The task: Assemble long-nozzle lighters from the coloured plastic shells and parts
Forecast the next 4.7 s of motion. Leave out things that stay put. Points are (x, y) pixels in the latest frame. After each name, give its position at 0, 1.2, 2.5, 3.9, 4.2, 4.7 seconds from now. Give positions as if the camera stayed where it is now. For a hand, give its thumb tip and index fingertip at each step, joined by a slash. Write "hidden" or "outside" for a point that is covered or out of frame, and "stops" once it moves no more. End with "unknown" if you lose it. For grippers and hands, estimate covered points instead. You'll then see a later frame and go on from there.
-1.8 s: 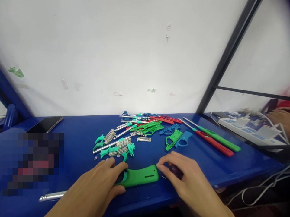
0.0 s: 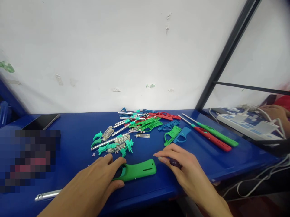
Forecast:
small purple-handled screwdriver: (174, 163) (168, 160) (164, 162) (176, 143) (176, 144) (176, 146)
left hand: (112, 180)/(122, 162) (115, 180)/(126, 162) (115, 178)/(126, 162) (117, 177)/(126, 161) stops
right hand: (163, 157)/(154, 158) (155, 156)/(154, 160) (151, 160)/(150, 165) (176, 132)/(179, 154) (175, 132)/(178, 156) (178, 133)/(179, 157)

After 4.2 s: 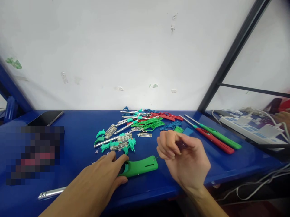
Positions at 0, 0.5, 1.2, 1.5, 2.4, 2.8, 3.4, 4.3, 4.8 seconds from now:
small purple-handled screwdriver: (180, 144) (180, 145) (162, 145) (162, 145) (160, 147) (161, 149) (160, 142) (161, 146) (161, 146)
right hand: (180, 132)/(182, 156) (183, 133)/(183, 157) (170, 130)/(151, 126) (158, 138)/(161, 132) (164, 139)/(158, 139) (165, 139)/(158, 139) (159, 142)/(157, 137) (164, 139)/(155, 135) (166, 137)/(157, 135)

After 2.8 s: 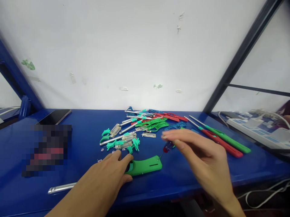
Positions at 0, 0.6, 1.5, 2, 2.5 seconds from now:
small purple-handled screwdriver: (166, 149) (166, 142) (167, 147) (166, 146) hidden
right hand: (170, 139)/(164, 139) (164, 142)/(162, 137) (170, 140)/(160, 135) (171, 138)/(162, 135) (159, 135)/(157, 131)

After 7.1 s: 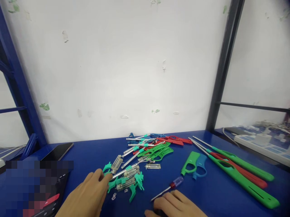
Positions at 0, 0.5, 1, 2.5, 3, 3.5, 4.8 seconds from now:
metal nozzle tube with white wires: (120, 173) (120, 173) (119, 173) outside outside outside outside
left hand: (91, 191)/(111, 180) (99, 179)/(106, 183) (99, 177)/(105, 182) unknown

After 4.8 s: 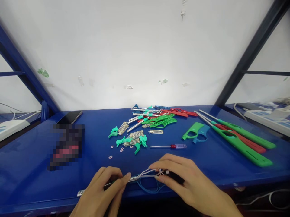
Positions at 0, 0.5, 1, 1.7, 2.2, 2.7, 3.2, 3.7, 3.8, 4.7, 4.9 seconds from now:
blue lighter shell half: (151, 183) (152, 181) (152, 179) (157, 179) (159, 180) (159, 180) (160, 179) (160, 180) (160, 180) (161, 181) (160, 183)
metal nozzle tube with white wires: (111, 186) (111, 184) (111, 183) (101, 183) (103, 181) (103, 181) (104, 180) (105, 180) stops
right hand: (157, 178)/(148, 171) (161, 173)/(158, 173) (159, 176)/(156, 171) (159, 171)/(159, 170) (158, 172)/(154, 166) (158, 173)/(154, 170) (160, 166)/(155, 166) (161, 168)/(155, 168) (162, 168)/(155, 169) (162, 169)/(155, 171) (162, 177)/(155, 175)

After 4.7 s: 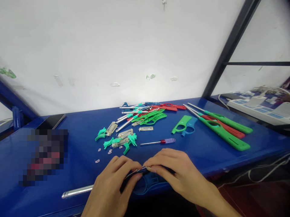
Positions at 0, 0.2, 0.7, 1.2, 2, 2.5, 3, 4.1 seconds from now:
blue lighter shell half: (149, 180) (147, 183) (145, 184) (142, 183) (144, 183) (145, 185) (146, 185) (149, 181)
metal nozzle tube with white wires: (88, 189) (88, 188) (88, 188) (113, 181) (120, 179) (84, 190) (85, 189) (82, 190)
teal plastic trigger: (126, 148) (126, 148) (126, 148) (126, 148) hidden hidden hidden (142, 176)
left hand: (136, 171)/(142, 172) (136, 170)/(141, 167) (136, 169)/(144, 171) (124, 159)/(128, 153) unknown
right hand: (150, 168)/(142, 170) (150, 176)/(142, 175) (150, 181)/(147, 181) (149, 183)/(148, 183) (149, 181)/(147, 182) (149, 181)/(147, 182) (150, 180)/(146, 180) (153, 172)/(148, 174)

